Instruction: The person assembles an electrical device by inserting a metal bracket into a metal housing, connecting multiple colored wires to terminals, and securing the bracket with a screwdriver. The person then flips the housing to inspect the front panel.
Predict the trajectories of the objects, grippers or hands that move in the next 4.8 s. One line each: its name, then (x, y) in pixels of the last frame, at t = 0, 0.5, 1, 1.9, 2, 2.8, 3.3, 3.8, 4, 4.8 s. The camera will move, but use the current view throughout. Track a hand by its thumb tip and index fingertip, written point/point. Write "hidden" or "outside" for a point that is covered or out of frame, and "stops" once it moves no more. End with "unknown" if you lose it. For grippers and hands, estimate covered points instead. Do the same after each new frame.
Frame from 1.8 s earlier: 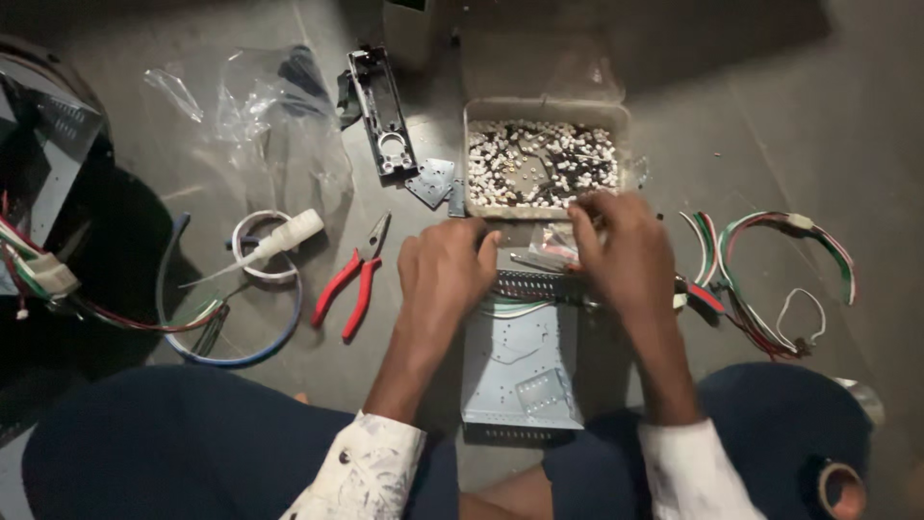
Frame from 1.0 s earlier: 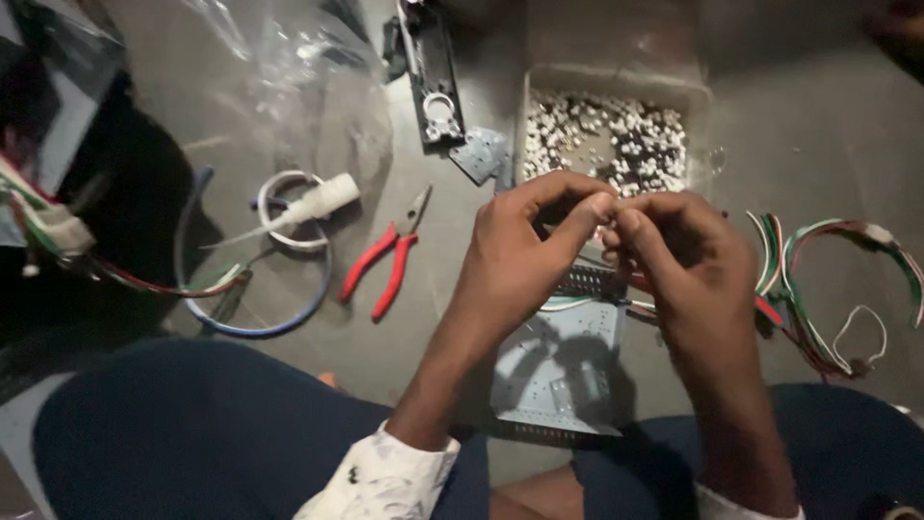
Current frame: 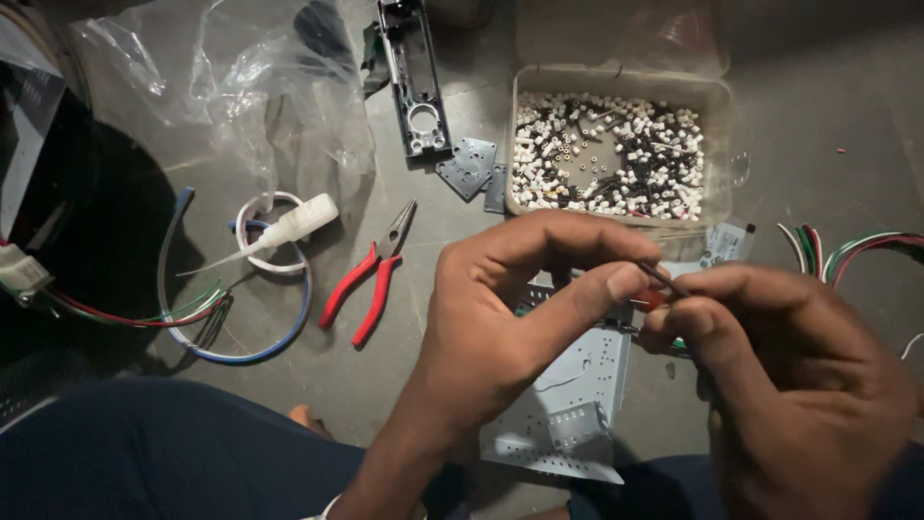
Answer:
grey perforated metal housing with wires: (563, 390) (563, 390) (563, 390) (563, 390) (563, 390) (564, 375) (571, 369) (566, 371) (572, 363) (588, 345)
small slotted metal bracket: (577, 428) (577, 428) (577, 428) (577, 428) (577, 428) (577, 428) (590, 413) (593, 418) (610, 417) (640, 416)
long black screw: (663, 279) (674, 294) (673, 297) hidden hidden hidden (682, 465) (716, 495) (732, 458) (707, 472)
left hand: (623, 280)/(634, 264) (628, 294)/(638, 281) (629, 297)/(641, 285) (551, 405)/(488, 412) (520, 423)/(462, 409) (567, 440)/(488, 410) (612, 481)/(603, 447) (613, 513)/(596, 474) outside/(608, 451) outside/(621, 441)
right hand: (690, 308)/(696, 284) (694, 313)/(708, 290) (698, 318)/(713, 299) (831, 384)/(844, 370) (767, 419)/(770, 393) (654, 477)/(656, 459) (673, 470)/(674, 455) (734, 484)/(724, 466) (763, 473)/(748, 458) (684, 478)/(650, 441)

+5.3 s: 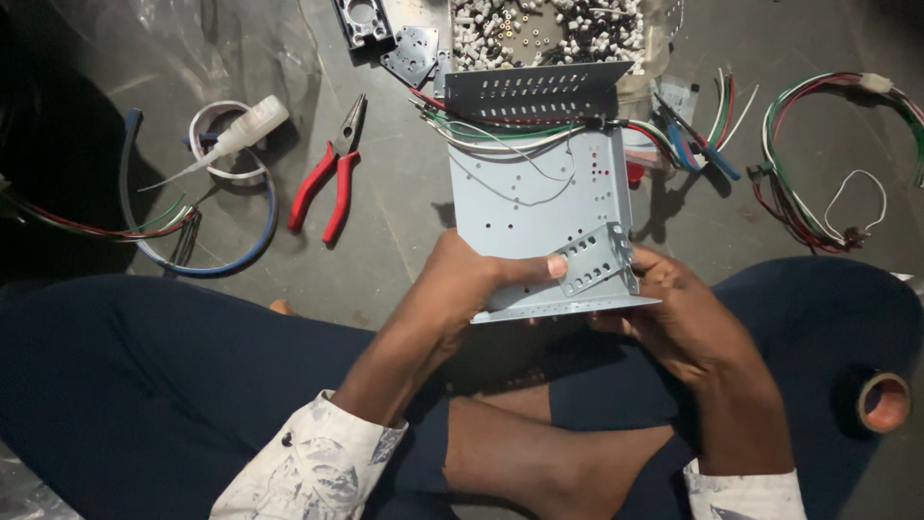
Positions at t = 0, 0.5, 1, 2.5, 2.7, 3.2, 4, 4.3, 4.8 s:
grey perforated metal housing with wires: (539, 202) (534, 200) (527, 202) (535, 192) (541, 188) (538, 183) (536, 191) (533, 190) (528, 183)
small slotted metal bracket: (593, 259) (586, 255) (574, 254) (588, 246) (594, 249) (594, 244) (574, 248) (573, 247) (566, 242)
left hand: (559, 271)/(549, 230) (553, 267)/(542, 234) (544, 256)/(536, 240) (553, 248)/(544, 224) stops
right hand: (605, 269)/(586, 260) (663, 235)/(607, 257) (624, 239)/(575, 261) (628, 258)/(589, 251) (613, 277)/(594, 251) (639, 244)/(607, 243) (718, 208)/(686, 207) (613, 239)/(620, 241) (612, 235)/(626, 255)

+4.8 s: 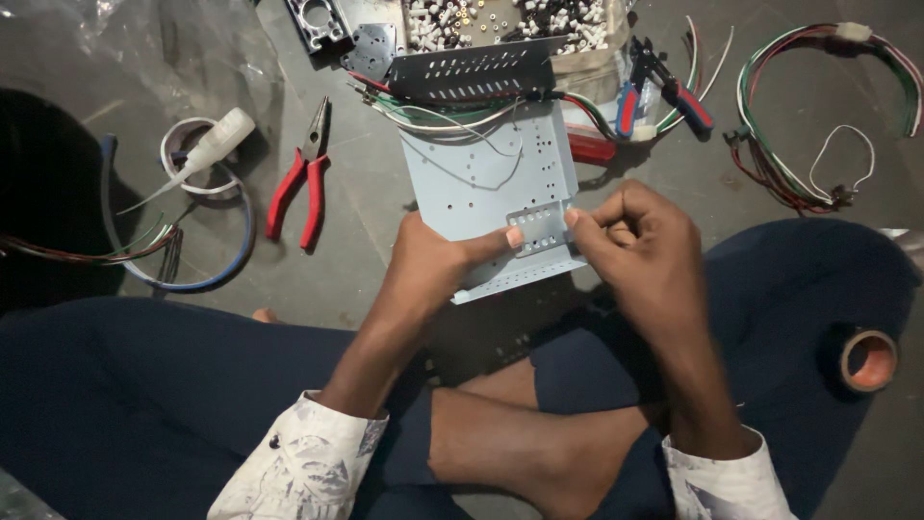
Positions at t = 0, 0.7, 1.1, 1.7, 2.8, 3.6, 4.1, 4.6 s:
left hand: (515, 236)/(498, 211) (517, 234)/(500, 216) (518, 236)/(501, 218) (520, 230)/(503, 214) (509, 218)/(501, 198) (511, 219)/(501, 194) (513, 223)/(501, 209) (517, 231)/(508, 211)
right hand: (573, 219)/(589, 237) (573, 215)/(588, 231) (574, 214)/(586, 227) (574, 216)/(588, 229) (580, 224)/(557, 214) (586, 220)/(555, 207) (592, 216)/(569, 219) (595, 218)/(568, 229)

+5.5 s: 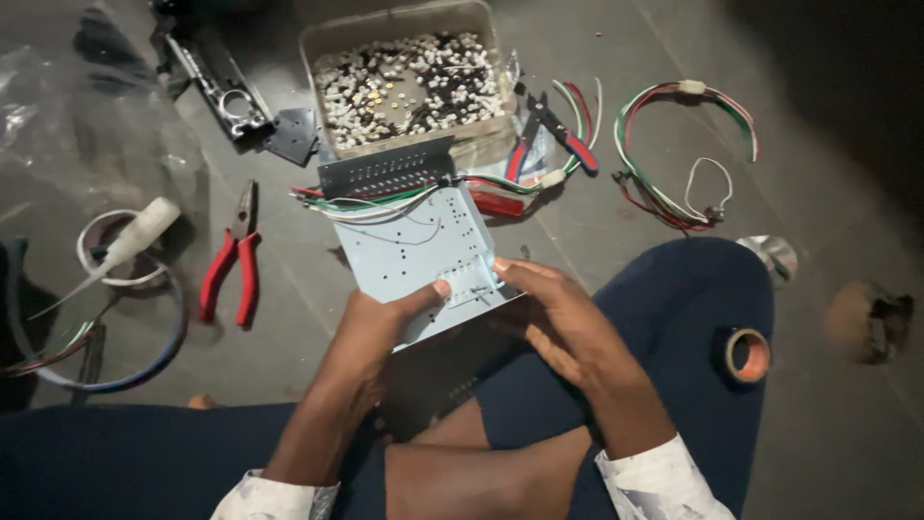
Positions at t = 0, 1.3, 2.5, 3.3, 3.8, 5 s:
grey perforated metal housing with wires: (416, 248) (439, 265) (443, 259) (444, 258) (445, 258) (439, 247)
small slotted metal bracket: (469, 282) (485, 303) (487, 296) (486, 294) (487, 293) (481, 289)
small green component with red wires: hidden hidden (509, 190) (490, 205) (488, 208) (492, 283)
left hand: (444, 288)/(441, 266) (456, 309)/(455, 285) (462, 305)/(458, 281) (463, 301)/(461, 279) stops
right hand: (505, 268)/(483, 270) (592, 167)/(597, 154) (497, 210)/(521, 173) (484, 220)/(505, 197) (479, 222)/(505, 207) (512, 294)/(492, 265)

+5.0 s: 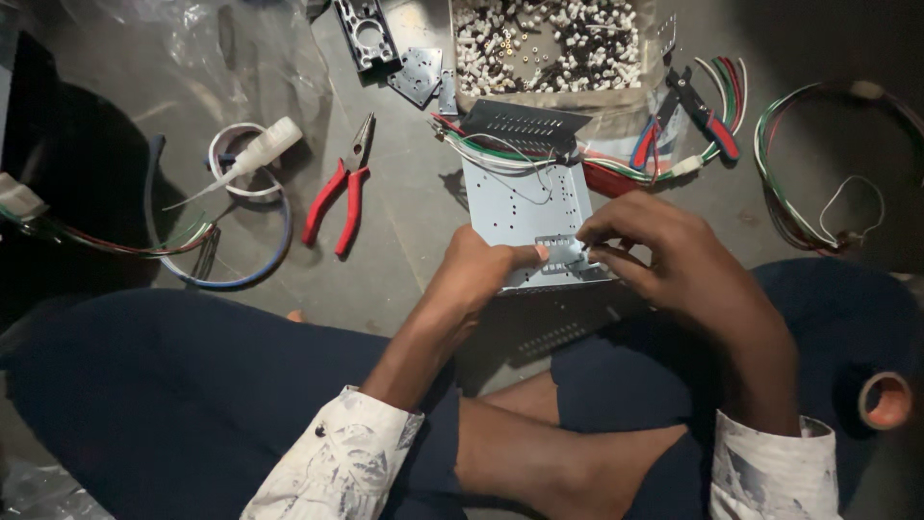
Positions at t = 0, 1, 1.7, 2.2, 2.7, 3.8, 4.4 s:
right hand: (602, 264)/(589, 229) (596, 268)/(572, 222) (598, 262)/(571, 203) (594, 281)/(543, 210) (593, 253)/(572, 223) (585, 244)/(585, 210) (577, 55)/(575, 32)

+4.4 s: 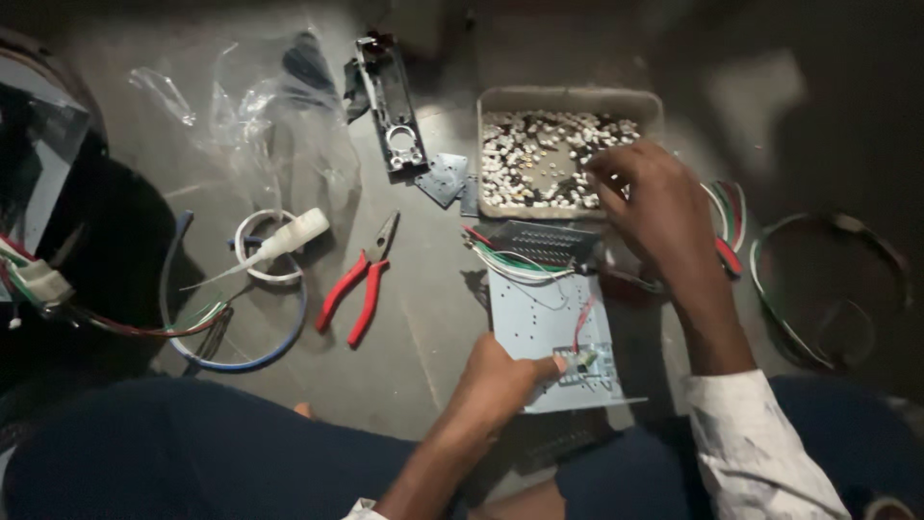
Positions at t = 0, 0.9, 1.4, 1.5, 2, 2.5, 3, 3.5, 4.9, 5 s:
tiny metal nut: hidden hidden (544, 178) (553, 185) (629, 327) (593, 390) (583, 383) stops
left hand: (560, 363)/(557, 344) (557, 357)/(555, 343) (557, 367)/(552, 354) (557, 369)/(550, 357) (555, 371)/(546, 357) (554, 371)/(546, 359) (552, 373)/(545, 363) stops
right hand: (595, 187)/(594, 168) (531, 170)/(543, 164) (552, 177)/(563, 166) (562, 179)/(574, 174) (635, 332)/(647, 326) (603, 404)/(598, 381) (601, 404)/(591, 374) (596, 402)/(597, 377) (603, 405)/(592, 380) (600, 404)/(589, 379)

